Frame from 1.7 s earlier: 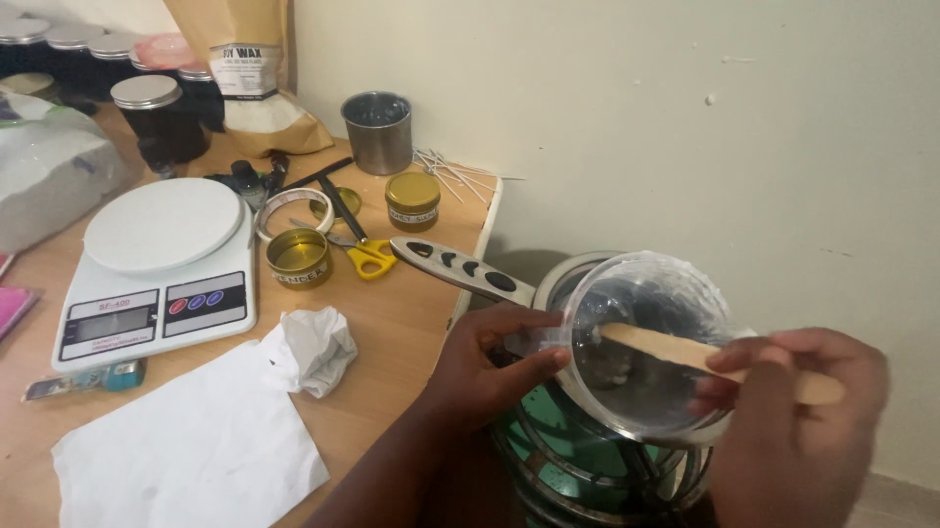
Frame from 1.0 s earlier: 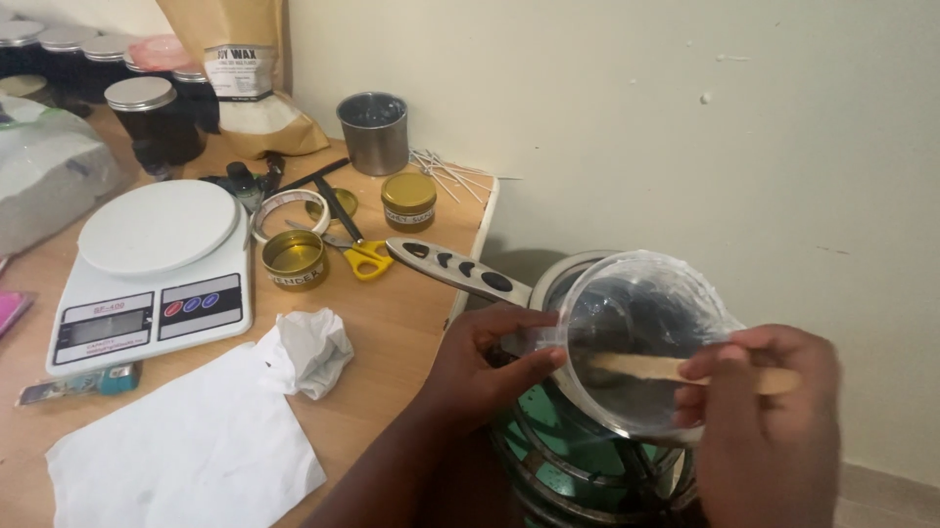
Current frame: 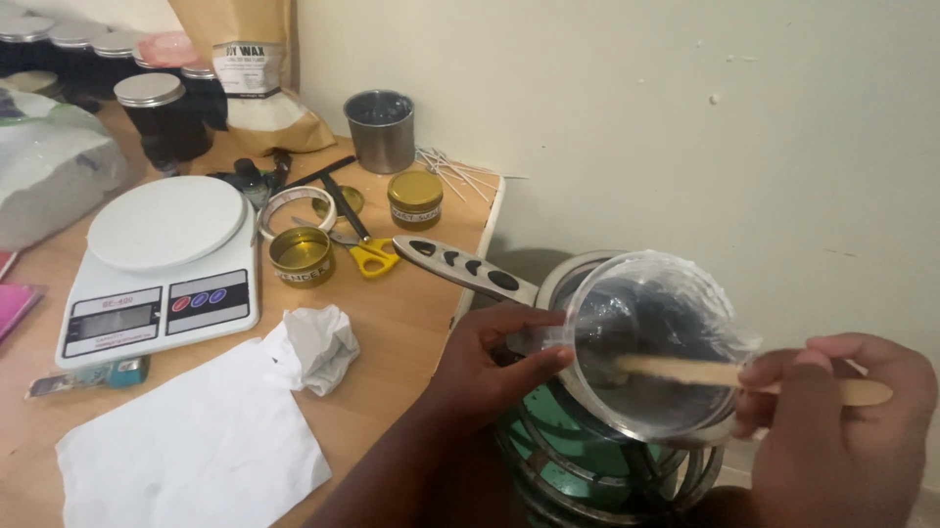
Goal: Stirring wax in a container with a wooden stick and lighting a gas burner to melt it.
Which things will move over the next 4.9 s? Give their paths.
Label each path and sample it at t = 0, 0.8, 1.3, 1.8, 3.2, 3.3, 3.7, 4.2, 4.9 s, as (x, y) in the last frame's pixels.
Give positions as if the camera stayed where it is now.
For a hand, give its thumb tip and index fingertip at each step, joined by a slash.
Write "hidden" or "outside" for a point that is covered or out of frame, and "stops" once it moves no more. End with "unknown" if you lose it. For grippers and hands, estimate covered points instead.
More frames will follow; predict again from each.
wooden stirring stick: (749, 377) (714, 372) (663, 375) (656, 363) (713, 350) (687, 339) (698, 363) (676, 370) (696, 370)
right hand: (800, 357)/(809, 352) (749, 349)/(716, 352) (697, 349)/(648, 360) (681, 350)/(642, 348) (750, 343)/(707, 334) (727, 337)/(694, 326) (753, 351)/(701, 350) (717, 351)/(677, 360) (720, 352)/(687, 355)

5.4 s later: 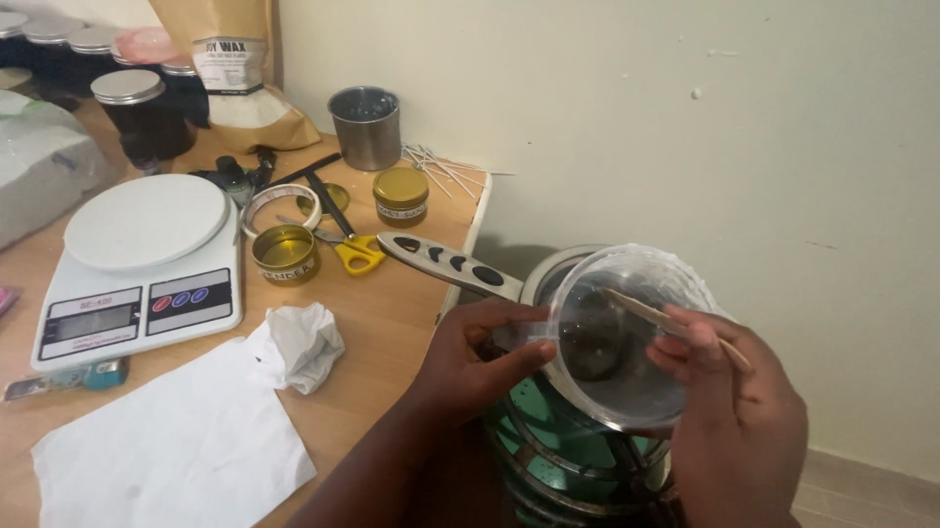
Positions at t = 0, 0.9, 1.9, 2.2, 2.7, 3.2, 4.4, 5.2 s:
wooden stirring stick: (676, 327) (682, 370) (661, 326) (651, 364) (635, 366) (643, 361) (669, 362) (670, 357)
clear plastic measuring jug: (636, 336) (636, 337) (635, 335) (635, 335) (636, 333) (633, 333) (626, 332) (626, 314)
left hand: (551, 348)/(559, 318) (554, 349)/(561, 316) (551, 346)/(560, 319) (552, 347)/(560, 319) (554, 351)/(557, 317) (550, 353)/(558, 318) (545, 342)/(552, 310) (536, 325)/(530, 289)
right hand: (700, 321)/(671, 316) (694, 363)/(691, 352) (684, 323)/(656, 318) (678, 338)/(651, 345) (668, 351)/(628, 355) (672, 349)/(633, 354) (717, 344)/(703, 337) (731, 358)/(709, 338)

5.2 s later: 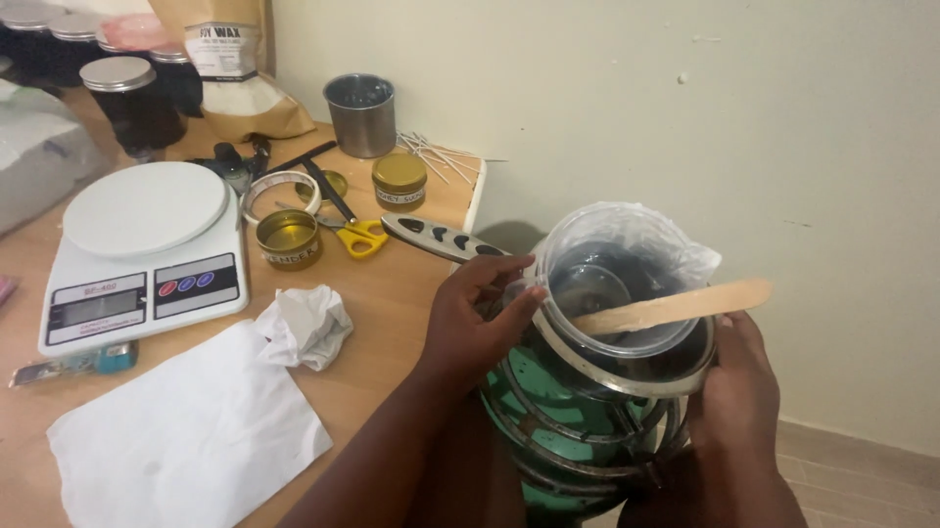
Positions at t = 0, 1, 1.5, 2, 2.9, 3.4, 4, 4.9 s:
wooden stirring stick: (671, 308) (671, 308) (671, 308) (671, 308) (504, 281) (379, 339) (393, 326) (393, 326)
clear plastic measuring jug: (623, 282) (614, 287) (614, 287) (614, 287) (445, 244) (338, 278) (330, 268) (330, 268)
steel saucepan with long handle: (623, 323) (619, 328) (619, 323) (621, 328) (448, 297) (360, 311) (377, 295) (377, 295)
clear lighter with blue top: (73, 364) (73, 364) (73, 364) (73, 364) (73, 364) (73, 364) (126, 355) (21, 297)
crumpled white tissue: (305, 327) (239, 332) (184, 384) stops
flat white paper towel: (188, 431) (85, 503) outside stops
left hand: (540, 291)/(533, 260) (275, 399)/(308, 368) (438, 315)/(425, 288) (498, 293)/(500, 240) (250, 232)/(263, 246) (122, 275)/(143, 264) (127, 386)/(118, 349) (42, 293)/(20, 290)
right hand: (720, 318)/(700, 302) (708, 329)/(705, 299) (722, 327)/(712, 299) (714, 325)/(717, 296) (572, 258)/(570, 241) (479, 268)/(486, 245) (533, 281)/(522, 251) (613, 316)/(583, 286)

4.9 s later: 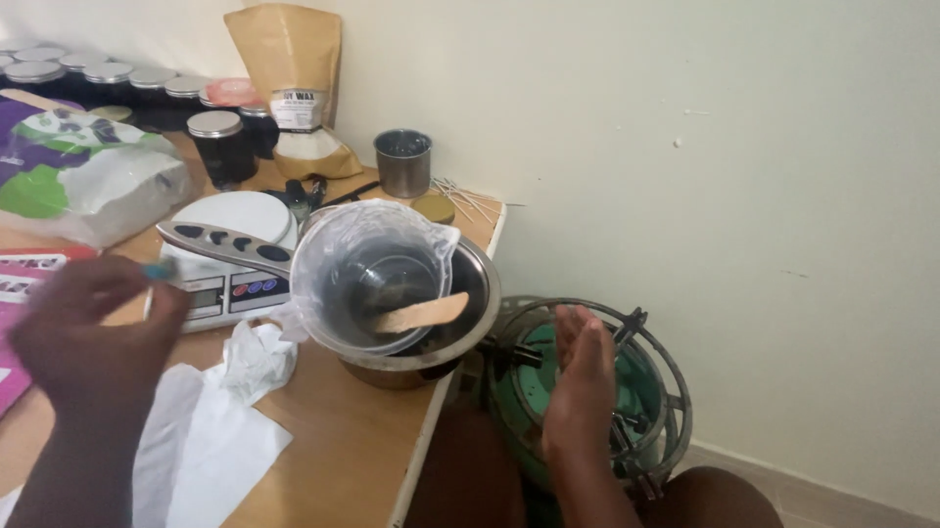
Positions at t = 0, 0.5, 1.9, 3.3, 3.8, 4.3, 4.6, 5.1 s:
clear lighter with blue top: (154, 282) (643, 454) (576, 358) (654, 356) (684, 373) (717, 393) (604, 360) (557, 329)
left hand: (165, 281)/(154, 277) (597, 447)/(612, 425) (583, 353)/(569, 351) (568, 356)/(580, 340) (544, 346)/(553, 346) (605, 380)/(604, 357) (607, 381)/(598, 389) (568, 349)/(543, 369)
right hand: (598, 325)/(578, 305) (660, 380)/(594, 374) (680, 444)/(672, 405) (641, 358)/(646, 382) (649, 397)/(660, 385) (752, 382)/(711, 371) (695, 373)/(658, 375) (655, 431)/(644, 410)

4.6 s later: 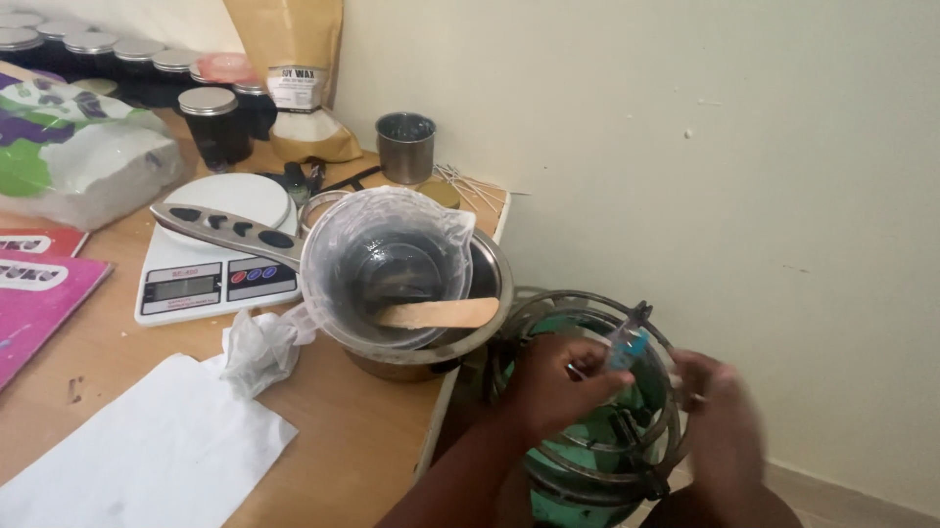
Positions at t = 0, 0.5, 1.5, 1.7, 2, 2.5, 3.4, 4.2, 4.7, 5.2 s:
wooden stirring stick: (438, 314) (438, 314) (438, 314) (438, 314) (438, 314) (438, 314) (438, 314) (623, 327) (683, 382) (669, 379)
clear plastic measuring jug: (385, 268) (385, 268) (385, 268) (385, 268) (385, 268) (385, 268) (385, 268) (590, 256) (649, 331) (643, 327)
steel saucepan with long handle: (419, 296) (419, 296) (419, 296) (419, 296) (419, 296) (419, 296) (419, 296) (583, 296) (637, 342) (627, 334)
clear lighter with blue top: (624, 352) (573, 320) (579, 322) (578, 322) (590, 345) (271, 411) (263, 428) stops
left hand: (625, 374)/(616, 382) (584, 340)/(558, 360) (587, 341)/(571, 363) (589, 342)/(573, 363) (602, 368)/(585, 380) (278, 440)/(222, 464) (229, 240)/(234, 239) (420, 246)/(416, 223) (499, 302)/(486, 249) (488, 289)/(479, 248)
right hand: (711, 367)/(670, 368) (661, 423)/(650, 402) (671, 450)/(667, 420) (677, 440)/(672, 405) (720, 448)/(730, 412) (702, 356)/(706, 324) (523, 293)/(511, 314) (700, 288)/(691, 300) (733, 351)/(723, 361) (720, 346)/(708, 339)

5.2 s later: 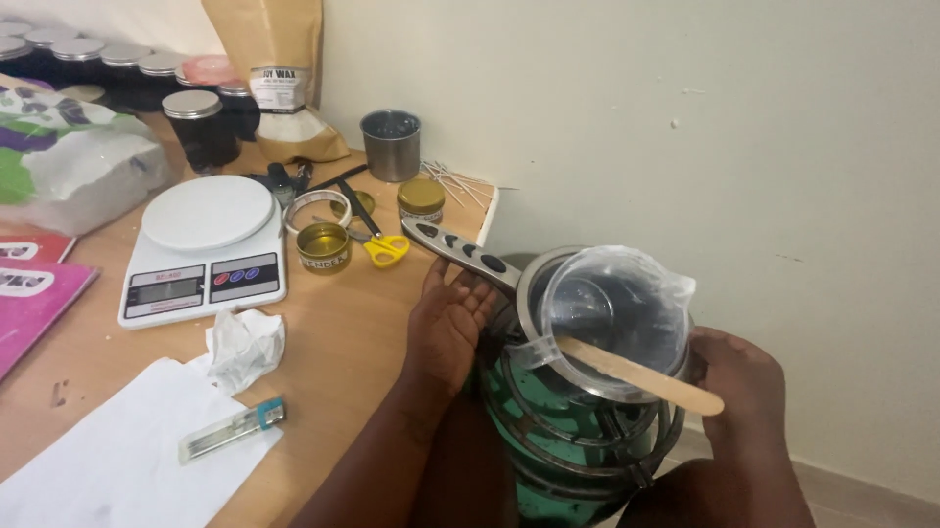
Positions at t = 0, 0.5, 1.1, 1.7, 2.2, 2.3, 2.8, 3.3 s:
wooden stirring stick: (640, 375) (648, 374) (648, 374) (643, 343) (666, 315) (687, 300) (678, 263) (725, 292)
clear plastic measuring jug: (615, 323) (616, 323) (616, 323) (612, 308) (612, 317) (613, 317) (600, 299) (596, 286)
left hand: (460, 288)/(455, 247) (465, 286)/(453, 251) (569, 379)/(535, 309) (577, 381)/(554, 314) (531, 329)/(520, 265) (527, 318)/(519, 262) (523, 306)/(529, 273) (545, 320)/(529, 282)
right hand: (696, 340)/(685, 334) (696, 341)/(678, 338) (833, 378)/(746, 343) (666, 327)/(698, 312) (724, 311)/(755, 289) (754, 287)/(747, 274) (746, 222)/(729, 220) (809, 276)/(767, 281)

